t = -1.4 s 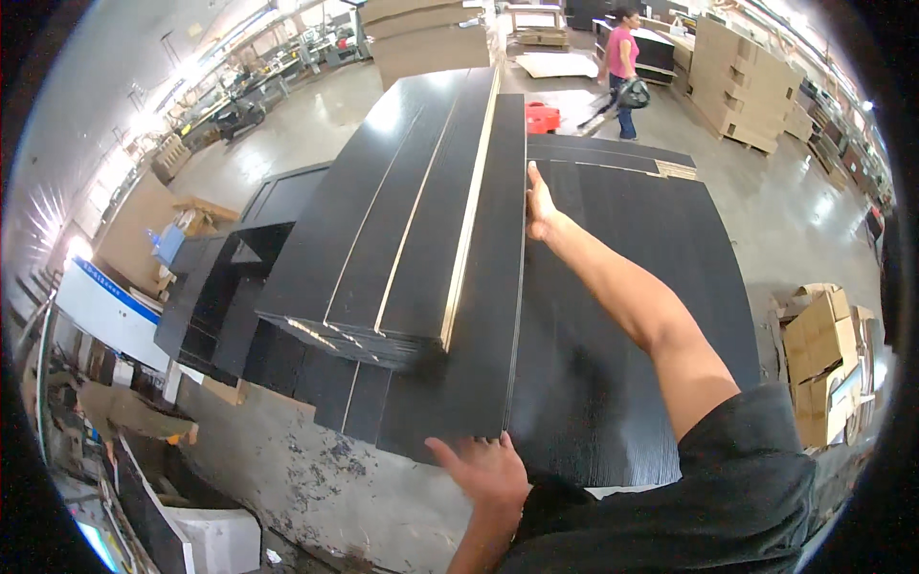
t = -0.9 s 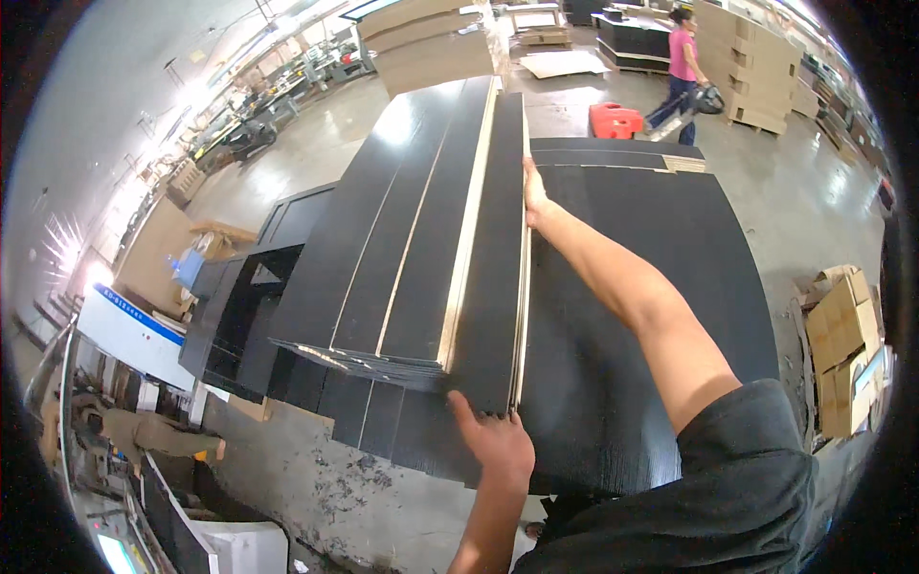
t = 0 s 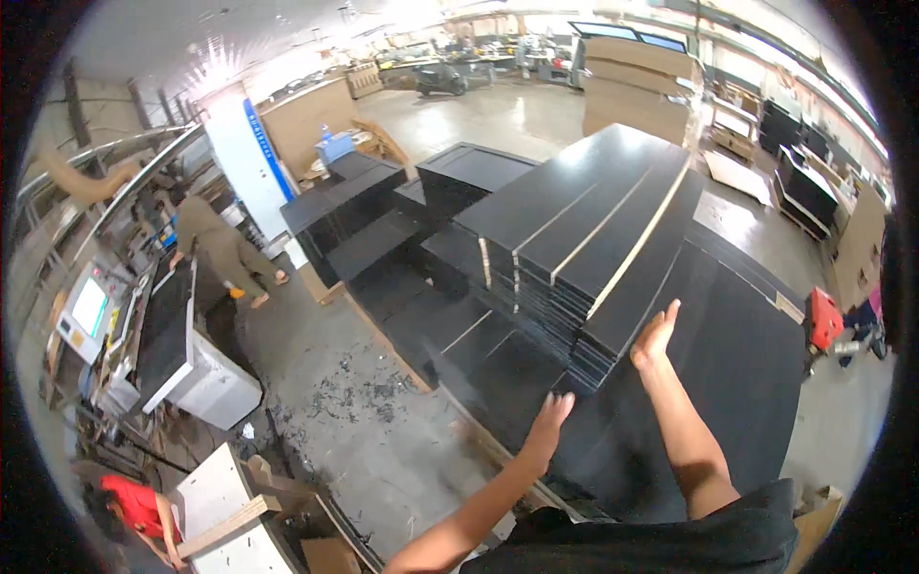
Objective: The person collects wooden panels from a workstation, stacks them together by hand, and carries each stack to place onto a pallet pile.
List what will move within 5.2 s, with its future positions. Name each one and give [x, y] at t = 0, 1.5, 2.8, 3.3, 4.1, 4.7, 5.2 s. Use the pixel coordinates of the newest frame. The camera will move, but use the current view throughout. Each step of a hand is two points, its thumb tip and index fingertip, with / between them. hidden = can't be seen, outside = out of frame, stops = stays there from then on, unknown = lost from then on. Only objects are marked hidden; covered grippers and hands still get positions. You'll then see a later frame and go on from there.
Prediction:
left hand: [565, 398]/[551, 398] outside outside unknown
right hand: [680, 301]/[650, 294] [420, 514]/[419, 510] outside outside outside outside outside

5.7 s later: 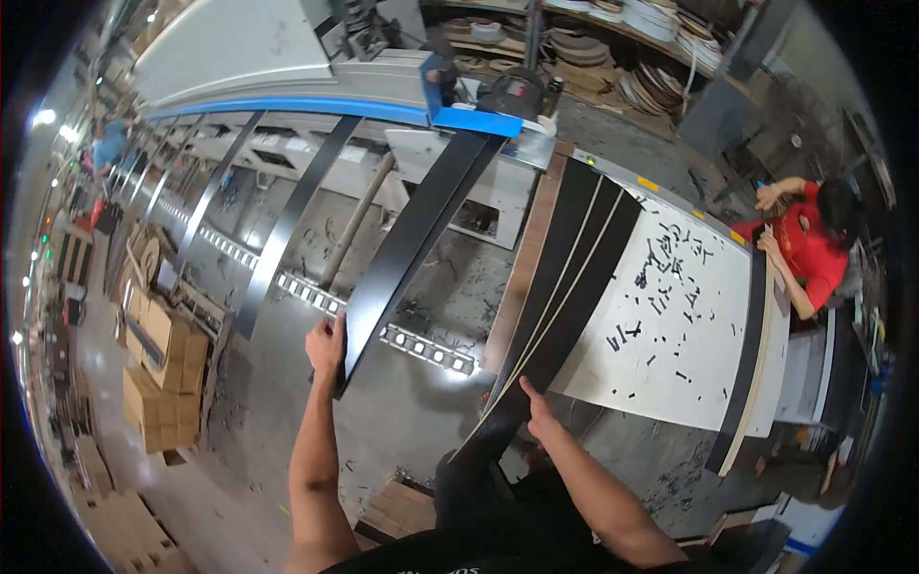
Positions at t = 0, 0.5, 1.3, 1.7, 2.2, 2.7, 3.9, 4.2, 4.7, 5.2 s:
thick stack of black chipboard panels: [557, 301] [566, 299] [564, 298] [570, 298] [580, 289] [643, 277] [643, 303] [647, 307] [657, 316] [660, 318]
long black panel: [416, 254] [442, 268] hidden hidden hidden hidden hidden hidden hidden hidden
long black panel: [399, 247] [425, 256] hidden hidden hidden hidden hidden hidden hidden hidden
long black panel: [208, 194] [208, 194] [208, 194] [208, 194] [208, 194] [208, 194] [208, 194] [208, 194] [208, 194] [402, 248]
left hand: [342, 316]/[332, 333] [381, 333]/[365, 348] [502, 428]/[493, 401] [519, 443]/[505, 418] [549, 461]/[529, 432] [601, 392]/[578, 363] [612, 415]/[585, 389] [589, 430]/[571, 404] [413, 341]/[390, 328] [341, 311]/[334, 322]
right hand: [523, 379]/[518, 384] [520, 378]/[520, 383] [532, 374]/[513, 382] [526, 388]/[515, 389] [549, 404]/[538, 398] [621, 335]/[642, 324] [609, 409]/[613, 395] [622, 416]/[631, 407] [622, 427]/[640, 420] [584, 445]/[594, 440]

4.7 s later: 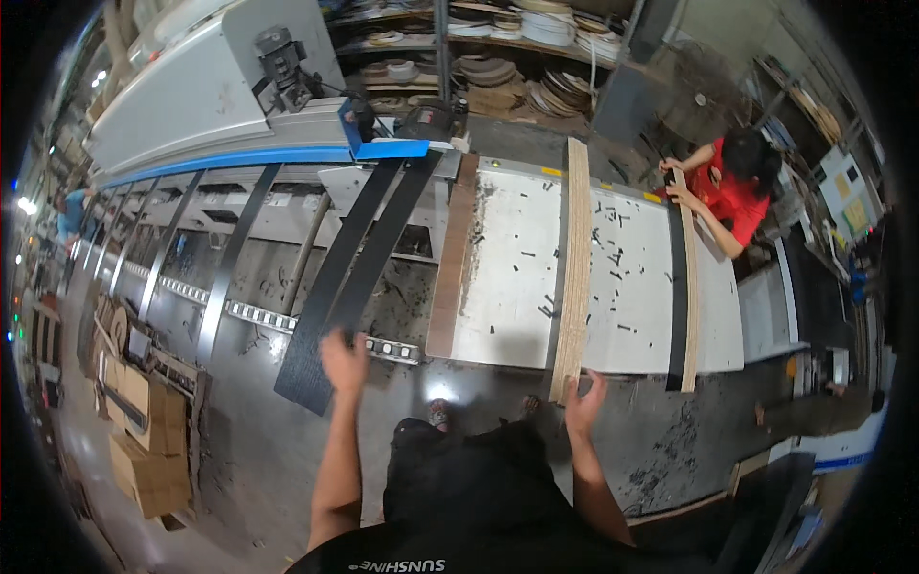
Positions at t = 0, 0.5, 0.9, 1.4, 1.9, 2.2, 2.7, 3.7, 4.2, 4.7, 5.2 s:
long black panel: [365, 280] [365, 280] [381, 281] [459, 255] [540, 252] [565, 258] hidden hidden hidden hidden hidden
long black panel: [330, 273] [340, 261] [366, 276] [426, 258] [503, 249] [530, 256] hidden hidden hidden hidden hidden
long black panel: [230, 263] [230, 263] [230, 263] [230, 263] [230, 263] [230, 263] [230, 263] [230, 263] [230, 263] [230, 263] [377, 263]
long black panel: [162, 251] [162, 251] [162, 251] [162, 251] [162, 251] [162, 251] [162, 251] [162, 251] [162, 251] [342, 238] [374, 247]
left hand: [363, 339]/[341, 332] [299, 330]/[296, 344] [332, 342]/[320, 350] [403, 332]/[384, 344] [502, 310]/[470, 311] [528, 334]/[511, 326] [540, 340]/[530, 335] [462, 357]/[461, 342] [396, 289]/[387, 276] [326, 268]/[317, 284] [363, 283]/[353, 294]
right hand: [572, 380]/[590, 371] [539, 403]/[546, 395] [556, 408]/[564, 403] [564, 385]/[584, 380] [553, 367]/[569, 360] [539, 369]/[554, 364] [540, 373]/[562, 361] [533, 386]/[544, 385] [569, 400]/[556, 393] [564, 472]/[556, 477] [547, 462]/[546, 463]

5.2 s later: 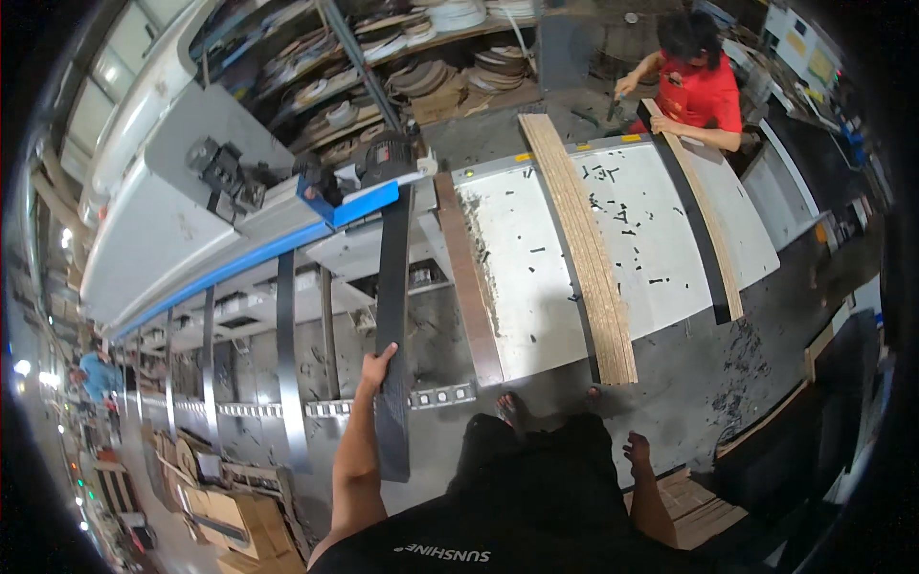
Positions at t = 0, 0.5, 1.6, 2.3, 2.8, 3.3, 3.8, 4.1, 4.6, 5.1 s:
thick stack of black chipboard panels: [586, 251] [586, 251] [575, 239] stops
long black panel: [398, 330] [479, 282] hidden hidden hidden hidden hidden hidden hidden hidden
long black panel: [388, 330] [467, 281] hidden hidden hidden hidden hidden hidden hidden hidden
long black panel: [287, 359] [287, 359] [287, 359] [433, 287] [576, 241] hidden hidden hidden hidden hidden
long black panel: [208, 366] [208, 366] [208, 366] [208, 366] [208, 366] [208, 366] [357, 330] [388, 320] [530, 223] hidden
left hand: [394, 345]/[389, 356] [474, 269]/[457, 283] [483, 334]/[464, 322] [419, 315]/[413, 334] [527, 270]/[520, 271] [557, 268]/[551, 264] [349, 345]/[331, 361] [380, 344]/[380, 364] [489, 267]/[481, 279] [549, 290]/[540, 285]
right hand: [630, 433]/[630, 433] [645, 432]/[640, 435] [584, 366]/[625, 326] stops

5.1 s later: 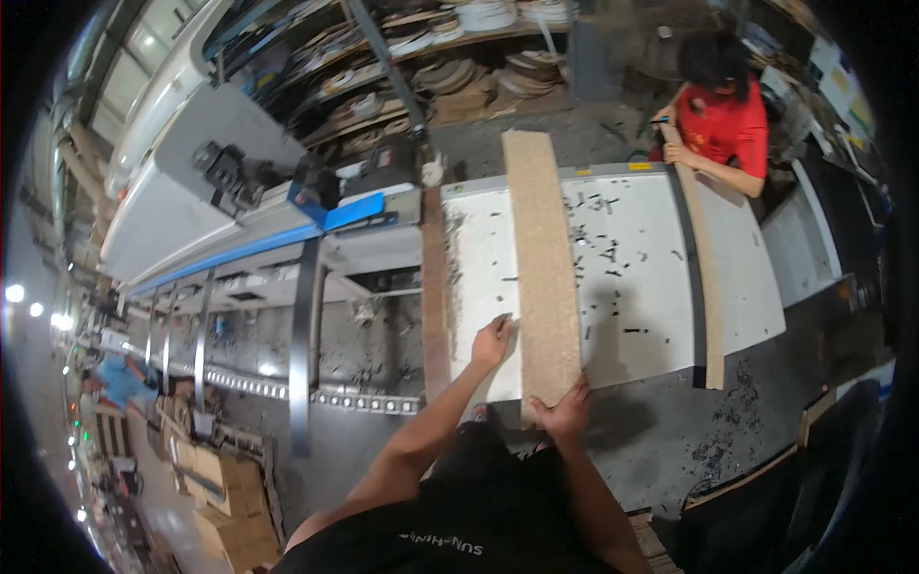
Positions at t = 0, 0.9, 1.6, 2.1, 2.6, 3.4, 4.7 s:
thick stack of black chipboard panels: [546, 273] [554, 276] [531, 277] [558, 285] [562, 283] [553, 247] [557, 247]
long black panel: [302, 344] [383, 301] hidden hidden hidden hidden hidden
left hand: [511, 323]/[506, 315] [389, 307]/[384, 317] [524, 338]/[512, 334] [572, 337]/[553, 342] [506, 279]/[513, 292] [494, 119]/[508, 135] [515, 113]/[523, 139]
right hand: [533, 401]/[585, 374] [540, 401]/[594, 373] [541, 382]/[580, 377] [600, 376]/[631, 363] [660, 427]/[669, 432] [642, 450]/[632, 450] [647, 451]/[639, 450]

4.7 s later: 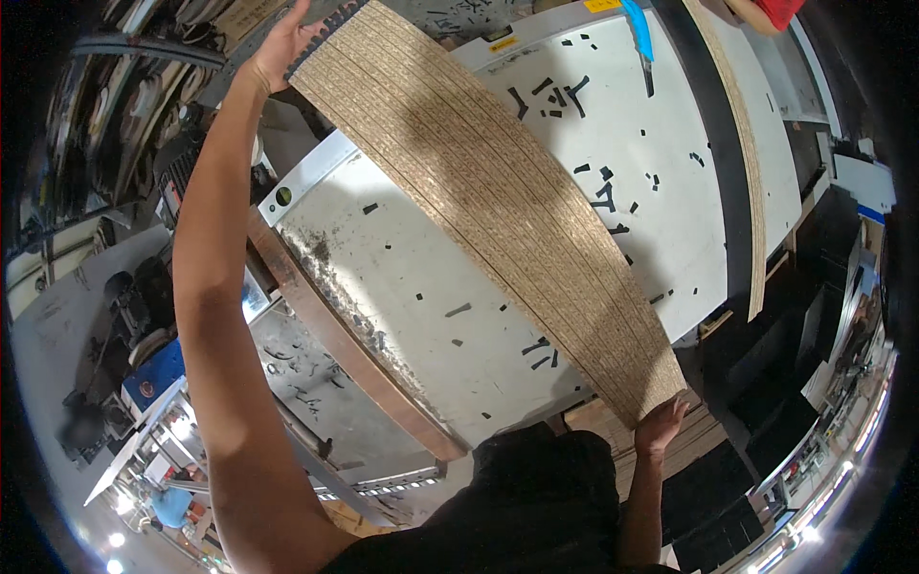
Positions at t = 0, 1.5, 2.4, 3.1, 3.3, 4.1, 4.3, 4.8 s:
bundle of black panels: [737, 143] [737, 143] [737, 143] [737, 143] [671, 195] [694, 268] [702, 334] [720, 444]
thick stack of black chipboard panels: [503, 201] [489, 204] [520, 234] [616, 327] [616, 327] [616, 327] [616, 327] hidden
left hand: outside/[346, 23] [351, 12]/[338, 23] [242, 14]/outside [494, 454]/[487, 444] [562, 449]/[555, 439] [675, 252]/[683, 253] [721, 298]/[723, 284] [775, 425]/[765, 414]
right hand: [681, 403]/[670, 390] [582, 365]/[625, 321] [571, 366]/[619, 314] [705, 340]/[749, 308] [720, 321]/[747, 295] [723, 410]/[741, 396] [714, 446]/[729, 436] [679, 552]/[691, 534]

